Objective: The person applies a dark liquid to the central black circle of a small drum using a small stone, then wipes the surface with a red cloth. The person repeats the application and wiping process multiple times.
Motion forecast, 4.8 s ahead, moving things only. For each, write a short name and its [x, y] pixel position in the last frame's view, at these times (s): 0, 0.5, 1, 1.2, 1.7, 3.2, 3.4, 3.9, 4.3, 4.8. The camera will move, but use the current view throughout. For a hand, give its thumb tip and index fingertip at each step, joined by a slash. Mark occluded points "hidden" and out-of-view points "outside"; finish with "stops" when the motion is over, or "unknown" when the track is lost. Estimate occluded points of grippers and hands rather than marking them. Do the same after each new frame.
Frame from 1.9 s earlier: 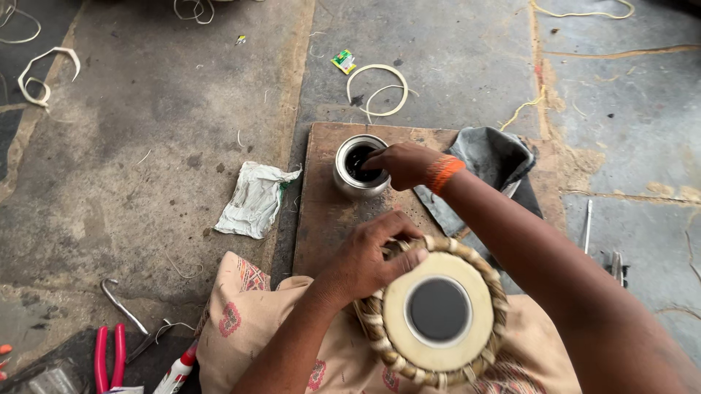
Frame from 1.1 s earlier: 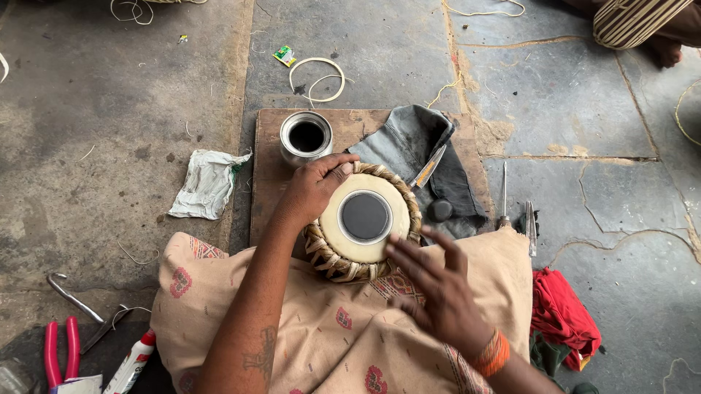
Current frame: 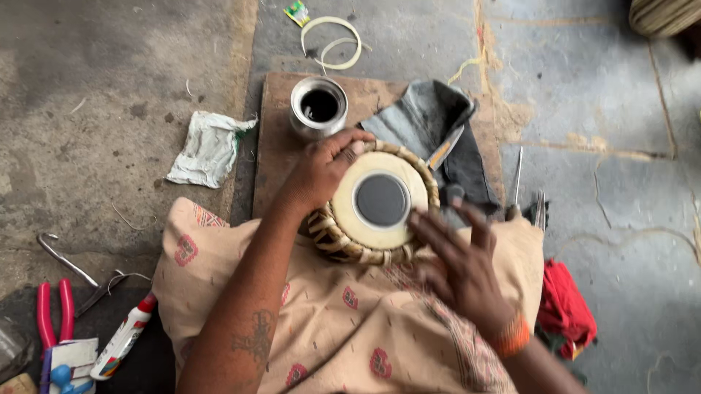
small tabla drum with black centre: [380, 201] [370, 207] [373, 226] [372, 233] [362, 216] [359, 213] [362, 209] [357, 209] [360, 209] [363, 210]
left hand: [360, 146]/[367, 142] [342, 150]/[339, 144] [370, 166]/[380, 161] [360, 173]/[367, 169] [356, 158]/[364, 151] [352, 155]/[355, 149] [332, 158]/[329, 135] [364, 232]/[392, 193] [326, 142]/[318, 112] [348, 155]/[351, 144]
right hand: [408, 271]/[413, 213] [403, 293]/[401, 236] [359, 141]/[325, 121] [344, 143]/[327, 140] [427, 206]/[416, 163] [389, 292]/[395, 234] [403, 261]/[407, 219] [400, 260]/[404, 220] [400, 257]/[405, 213] [391, 260]/[400, 207]

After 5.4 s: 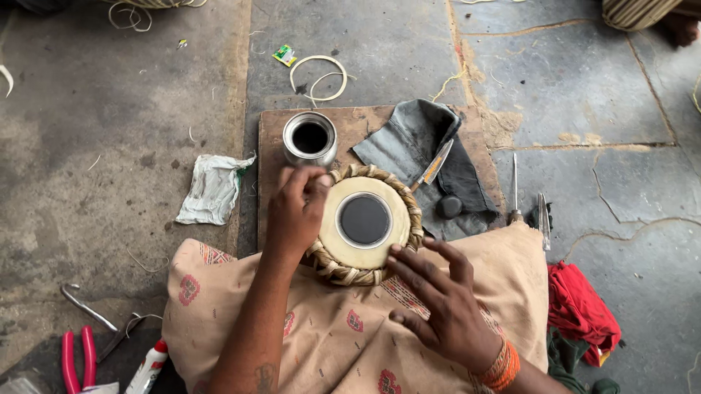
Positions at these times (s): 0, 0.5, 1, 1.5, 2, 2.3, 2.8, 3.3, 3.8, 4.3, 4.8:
small tabla drum with black centre: [363, 221] [368, 225] [376, 240] [380, 247] [360, 227] [359, 225] [366, 225] [365, 224] [362, 227] [356, 230] [360, 233]
left hand: [326, 179]/[322, 172] [336, 184]/[343, 174] [354, 193]/[364, 181] [349, 203]/[356, 189] [335, 181]/[343, 171] [335, 179]/[345, 170] [339, 177]/[347, 171] [337, 173]/[328, 172] [342, 179]/[350, 172] [321, 184]/[317, 181] [345, 183]/[353, 175]
right hand: [390, 302]/[394, 246] [398, 326]/[396, 269] [364, 152]/[328, 139] [367, 154]/[326, 150] [410, 254]/[398, 198] [384, 242]/[366, 187] [404, 304]/[396, 236] [400, 300]/[401, 243] [391, 252]/[384, 202] [394, 276]/[395, 221] [391, 260]/[384, 206]

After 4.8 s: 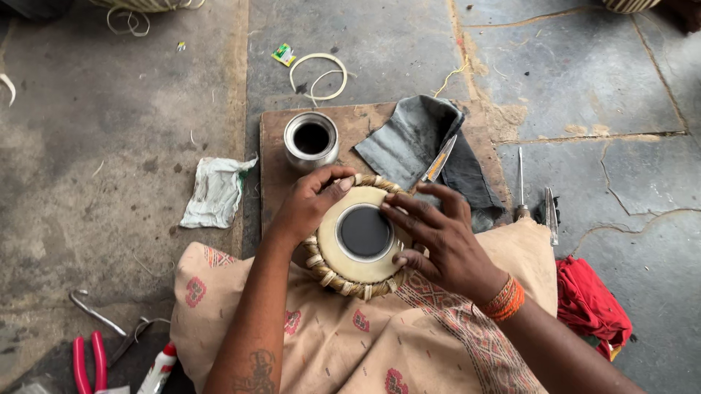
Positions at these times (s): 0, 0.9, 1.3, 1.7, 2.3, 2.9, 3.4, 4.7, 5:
small tabla drum with black centre: [364, 233] [367, 227] [371, 231] [364, 233] [373, 232] [376, 227] [381, 226] stops
left hand: [348, 183]/[355, 175] [343, 177]/[343, 163] [349, 181]/[353, 174] [328, 185]/[314, 176] [344, 187]/[347, 176] [347, 182]/[350, 171] [356, 181]/[356, 171] [351, 178]/[354, 171] [329, 167]/[355, 170]
right hand: [396, 260]/[388, 205] [401, 300]/[403, 246] [397, 295]/[399, 234] [400, 289]/[402, 229] [393, 332]/[393, 262] [373, 336]/[368, 267] [356, 273]/[350, 219] [385, 339]/[380, 269] [341, 301]/[340, 247]

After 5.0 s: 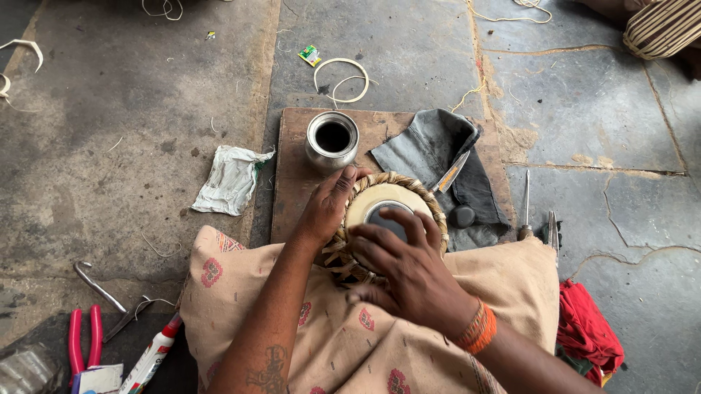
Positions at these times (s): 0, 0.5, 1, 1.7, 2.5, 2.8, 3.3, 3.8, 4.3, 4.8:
small tabla drum with black centre: [389, 227] [363, 231] [357, 228] [366, 226] [369, 225] [369, 226] [378, 226] [381, 224] [391, 238] [389, 244]
red cloth: [590, 326] [590, 326] [559, 318] [499, 280] [490, 300] [487, 302] [567, 309] [550, 302] [462, 284] [451, 274]
left hand: [347, 166]/[369, 173] [326, 173]/[347, 174] [324, 175]/[338, 173] [335, 179]/[343, 176] [339, 180]/[344, 175] [342, 182]/[344, 176] [349, 182]/[350, 175] [355, 172]/[355, 167] [382, 177]/[390, 179] [384, 184]/[377, 194]
right hand: [348, 297]/[352, 245] [384, 239]/[396, 207] [556, 317]/[566, 319] [531, 293]/[518, 285] [553, 258]/[557, 258] [555, 256]/[560, 263] outside outside [455, 226]/[431, 181] [447, 248]/[413, 209]

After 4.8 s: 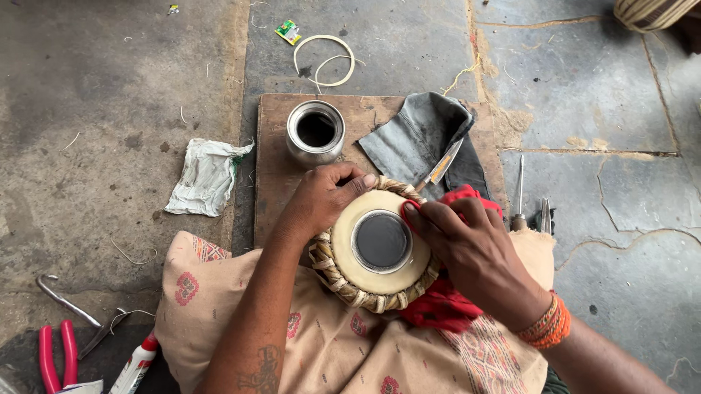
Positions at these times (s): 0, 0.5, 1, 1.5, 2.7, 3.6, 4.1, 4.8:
small tabla drum with black centre: [380, 242] [372, 224] [382, 233] [377, 223] stops
red cloth: [446, 279] [459, 278] [438, 288] [454, 291] [436, 289] [439, 291] [434, 290] [430, 296]
left hand: [374, 179]/[367, 188] [338, 169]/[323, 178] [368, 178]/[368, 173] [341, 165]/[332, 169] [367, 170]/[371, 159] [361, 171]/[368, 159] [363, 172]/[367, 167] [360, 173]/[363, 167]
right hand: [440, 246]/[405, 208] [483, 237]/[464, 218] [421, 223]/[390, 194] [479, 259]/[458, 240] [432, 210]/[414, 186] [418, 200]/[391, 186] [441, 271]/[412, 241] [431, 241]/[404, 207]

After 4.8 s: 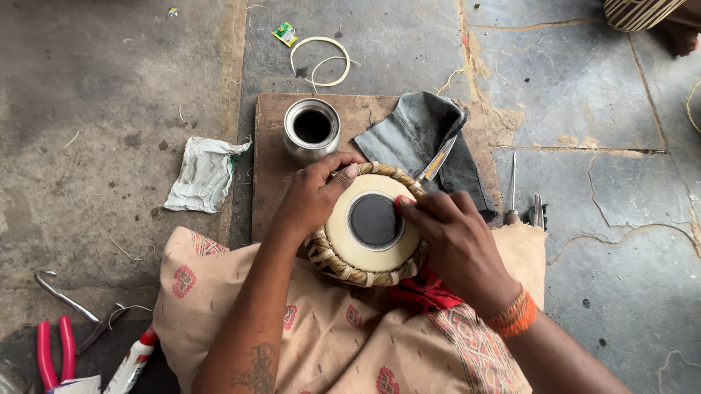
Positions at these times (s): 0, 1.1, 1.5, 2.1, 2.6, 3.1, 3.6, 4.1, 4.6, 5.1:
red cloth: [425, 288] [434, 285] [425, 288] [436, 275] [428, 302] [422, 288] [422, 289] [438, 280] [427, 298] [425, 283]
left hand: [356, 169]/[359, 163] [343, 167]/[335, 166] [358, 168]/[360, 154] [355, 165]/[350, 144] [352, 167]/[353, 159] [351, 168]/[354, 154] [350, 168]/[355, 153] [333, 168]/[325, 157] [359, 171]/[364, 156] [356, 170]/[359, 153]
right hand: [425, 235]/[399, 201] [445, 253]/[418, 234] [422, 223]/[397, 193] [440, 209]/[420, 189] [432, 284]/[406, 263] [426, 219]/[410, 191] [423, 217]/[399, 190] [460, 242]/[444, 220] [438, 278]/[411, 254] [406, 189]/[394, 176]

